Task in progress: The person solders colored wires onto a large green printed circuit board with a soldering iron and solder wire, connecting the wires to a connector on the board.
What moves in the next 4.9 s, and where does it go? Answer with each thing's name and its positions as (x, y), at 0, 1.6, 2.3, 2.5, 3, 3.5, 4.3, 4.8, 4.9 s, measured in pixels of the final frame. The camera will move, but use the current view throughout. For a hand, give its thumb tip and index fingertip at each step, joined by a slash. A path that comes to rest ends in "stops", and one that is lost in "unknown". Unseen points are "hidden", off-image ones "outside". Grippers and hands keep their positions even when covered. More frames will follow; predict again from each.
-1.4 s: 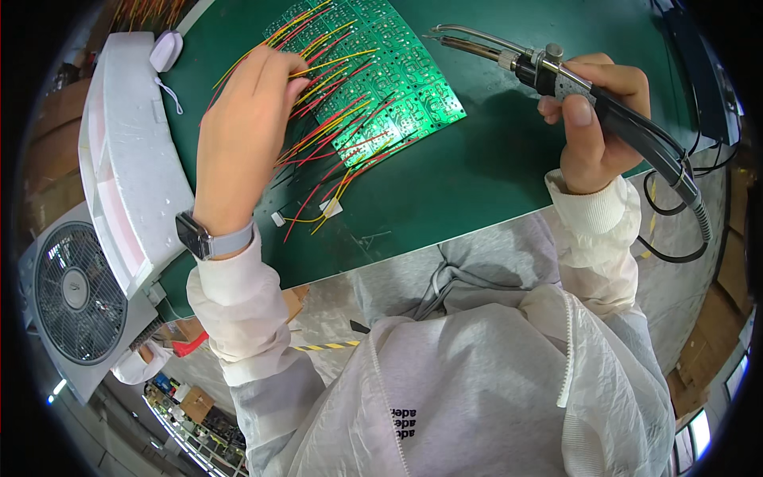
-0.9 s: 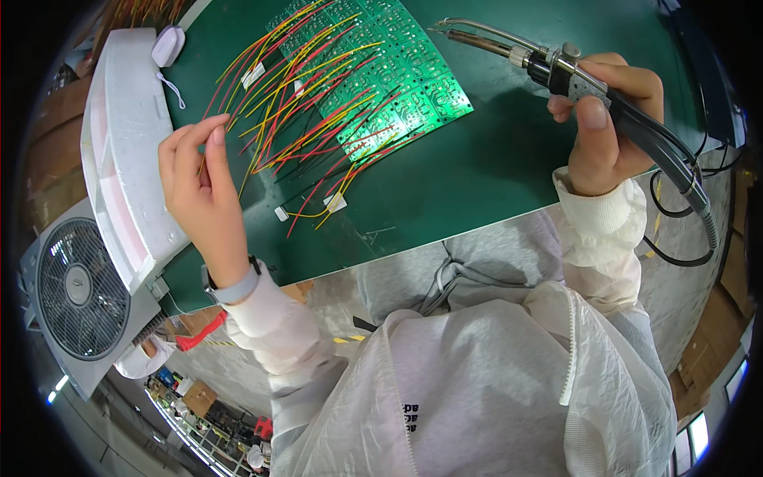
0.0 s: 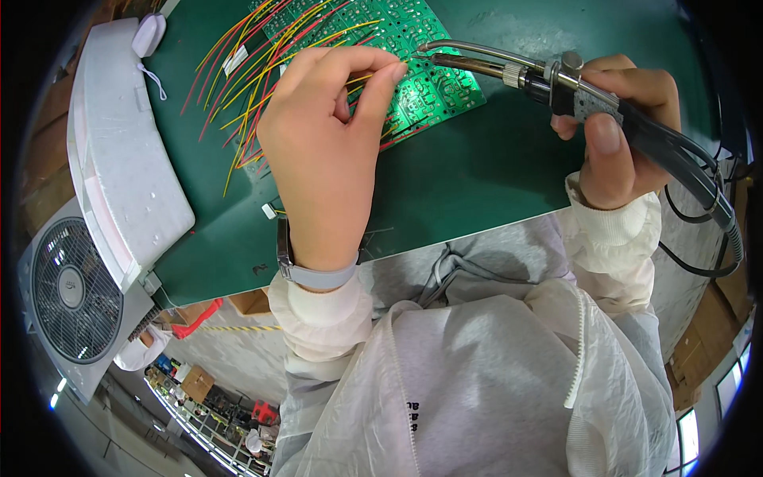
soldering iron with solder feeder: (572, 93) (557, 91) (598, 67) (598, 66) (593, 65) (602, 71) (608, 128) stops
yellow wire: (355, 80) (347, 87) (346, 96) stops
yellow wire: hidden hidden hidden hidden (219, 163) (279, 152) (385, 141) (412, 115) (405, 112)
left hand: (393, 72)/(382, 62) (393, 69)/(381, 64) (279, 100)/(263, 93) (228, 155)/(217, 150) (217, 176)/(215, 176) (280, 145)/(249, 83) (397, 130)/(397, 115) (393, 122)/(397, 105) (395, 119)/(397, 98)
right hand: (603, 124)/(597, 73) (581, 123)/(579, 70) (631, 95)/(625, 63) (628, 97)/(625, 60) (622, 93)/(620, 61) (634, 106)/(622, 58) (641, 172)/(636, 99) (640, 163)/(631, 89) (639, 172)/(632, 97)

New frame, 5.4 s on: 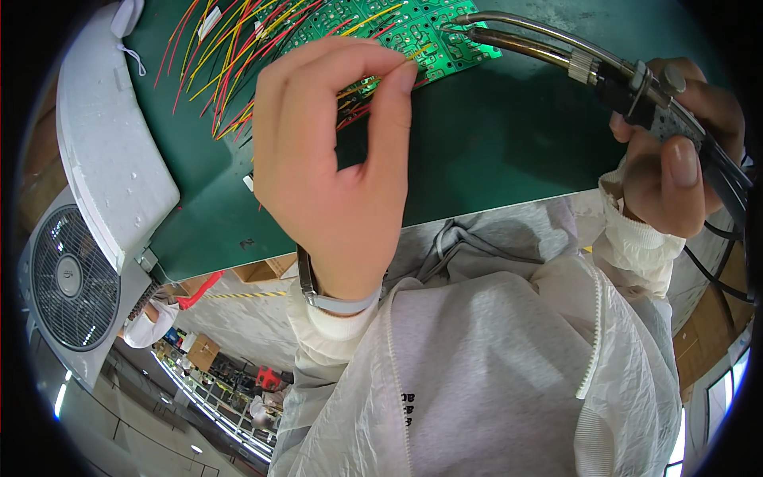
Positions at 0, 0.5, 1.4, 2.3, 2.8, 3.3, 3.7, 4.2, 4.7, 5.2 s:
soldering iron with solder feeder: (646, 104) (644, 113) (632, 114) (630, 124) (631, 125) (660, 99) (659, 64) (658, 41) hidden hidden
yellow wire: (364, 83) (374, 88) (370, 89) (380, 83) (382, 82) (382, 79) (357, 111) (329, 152) stops
left hand: (391, 66)/(385, 62) (407, 83)/(397, 67) (401, 79)/(391, 63) (408, 73)/(399, 61) (414, 71)/(405, 59) (414, 70)/(402, 60) (427, 83)/(410, 61) unknown
right hand: (683, 163)/(675, 73) (682, 158)/(674, 74) (647, 130)/(668, 79) (656, 170)/(658, 88) (660, 179)/(656, 93) (700, 160)/(692, 73) (698, 112)/(685, 58) (684, 72)/(669, 46) unknown

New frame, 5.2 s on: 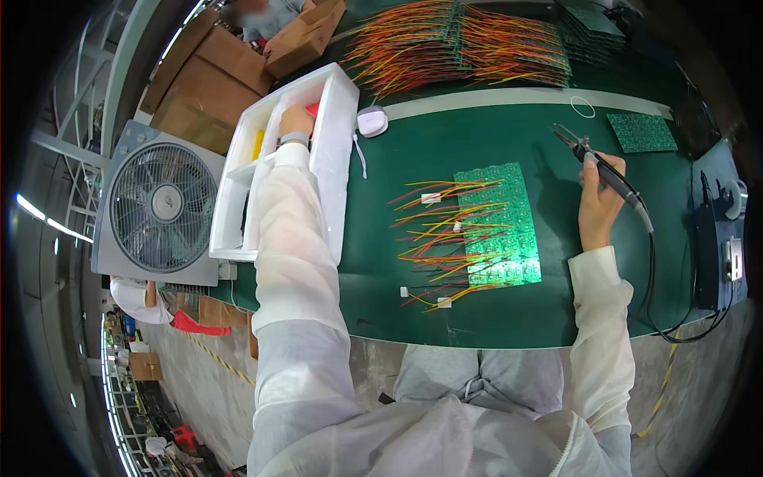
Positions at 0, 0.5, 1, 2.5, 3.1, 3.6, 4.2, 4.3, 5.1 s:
soldering iron with solder feeder: (589, 157) (592, 157) (591, 159) (583, 179) (572, 183) (566, 184) (563, 187) (561, 188) (555, 187)
red wire: hidden (296, 102) (316, 101) (466, 167) (474, 174) stops
red wire: hidden hidden (318, 105) (468, 167) (475, 175) stops
left hand: (310, 110)/(307, 114) (295, 103)/(288, 105) (296, 64)/(301, 62) (479, 160)/(476, 159) (490, 178)/(485, 175) stops
right hand: (589, 159)/(593, 159) (591, 158)/(593, 158) (588, 157)/(591, 158) (583, 180)/(591, 176) (571, 184)/(580, 178) (570, 186)/(576, 181) (570, 187)/(576, 183) (568, 187)/(574, 183) (559, 185)/(574, 191)

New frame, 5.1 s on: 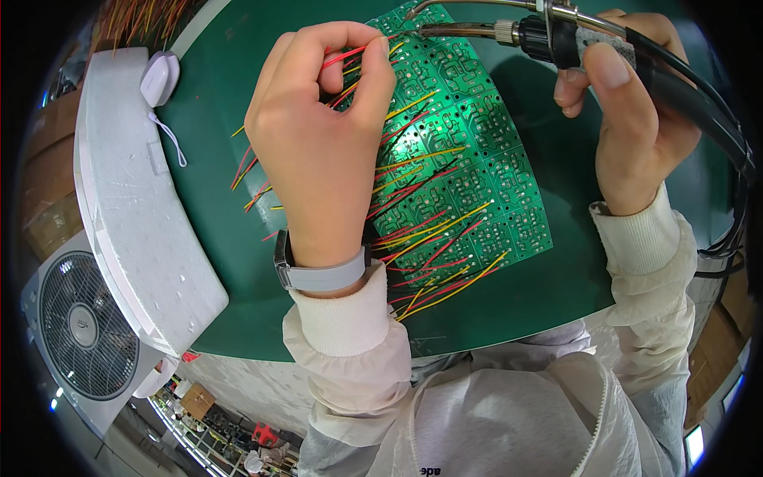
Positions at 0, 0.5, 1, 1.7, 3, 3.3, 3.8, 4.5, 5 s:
soldering iron with solder feeder: (570, 42) (568, 38) (605, 30) (648, 90) (605, 107) (606, 108) (612, 102) (657, 58) (651, 59)
red wire: (334, 60) (332, 58) (331, 56) (384, 36) stops
red wire: (336, 62) (334, 61) (334, 59) (371, 93) (369, 92) (370, 90) (378, 90) (350, 129) (350, 129)
left hand: (375, 46)/(363, 40) (374, 44)/(363, 38) (375, 41)/(364, 38) (414, 75)/(399, 68) (413, 78)/(399, 73) (412, 77)/(401, 74) (439, 82)/(425, 78) (413, 92)/(406, 77) (264, 156)/(247, 147)
right hand: (602, 44)/(608, 49) (587, 52)/(605, 47) (649, 37)/(640, 38) (678, 119)/(669, 78) (628, 133)/(626, 93) (628, 136)/(625, 95) (628, 130)/(639, 104) (694, 89)/(665, 58) (685, 87)/(660, 58)

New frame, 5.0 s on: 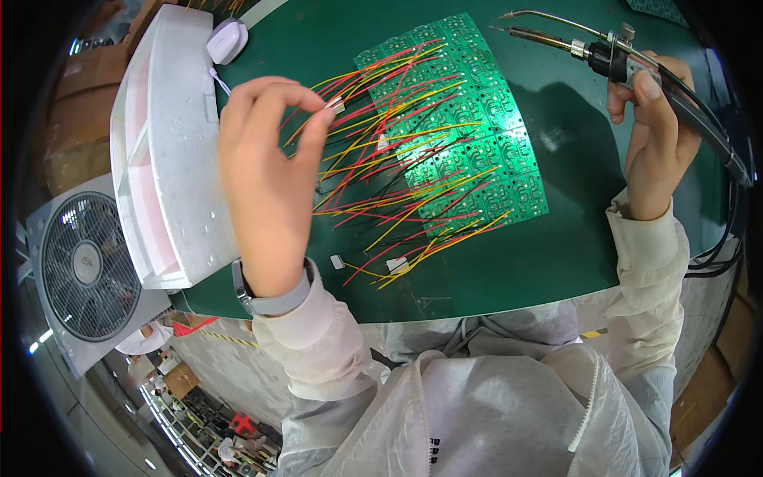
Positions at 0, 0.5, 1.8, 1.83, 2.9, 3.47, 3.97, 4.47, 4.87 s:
red wire: hidden hidden hidden hidden hidden hidden hidden (389, 60) (378, 104)
left hand: (317, 115)/(308, 103) (345, 103)/(339, 95) (282, 162)/(278, 151) (303, 174)/(300, 162) (424, 125)/(417, 113) (442, 61)/(426, 47) (451, 56)/(439, 44) (445, 31)/(439, 19) (452, 128)/(454, 116)

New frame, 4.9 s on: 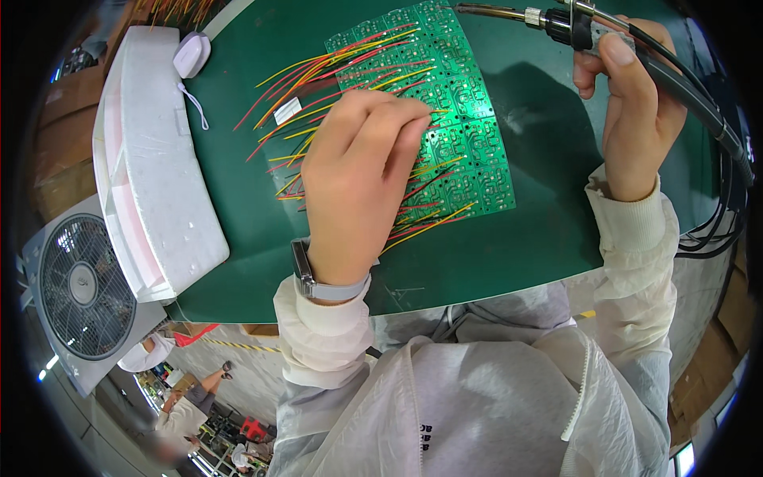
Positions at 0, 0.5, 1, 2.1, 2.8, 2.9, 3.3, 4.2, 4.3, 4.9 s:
soldering iron with solder feeder: (587, 32) (608, 132) (597, 141) (586, 141) (582, 144) (596, 151) (602, 118) (603, 61) (591, 59) (586, 60)
red wire: (328, 101) (404, 106) (408, 104) (402, 102) (403, 103) (405, 103) (408, 103) (336, 128) stops
left hand: (407, 116)/(406, 103) (421, 107)/(420, 95) (450, 112)/(447, 101) (434, 104)/(431, 98) (434, 106)/(434, 95) (449, 112)/(449, 101) (439, 105)/(441, 92) (99, 76)/(99, 76) (134, 92)/(131, 93) (142, 91)/(142, 97)
right hand: (615, 43)/(597, 29) (624, 160)/(620, 115) (616, 168)/(615, 119) (611, 172)/(607, 121) (604, 171)/(603, 125) (615, 183)/(613, 130) (624, 154)/(624, 102) (596, 88)/(611, 59) (583, 82)/(600, 54) (581, 84)/(600, 56)

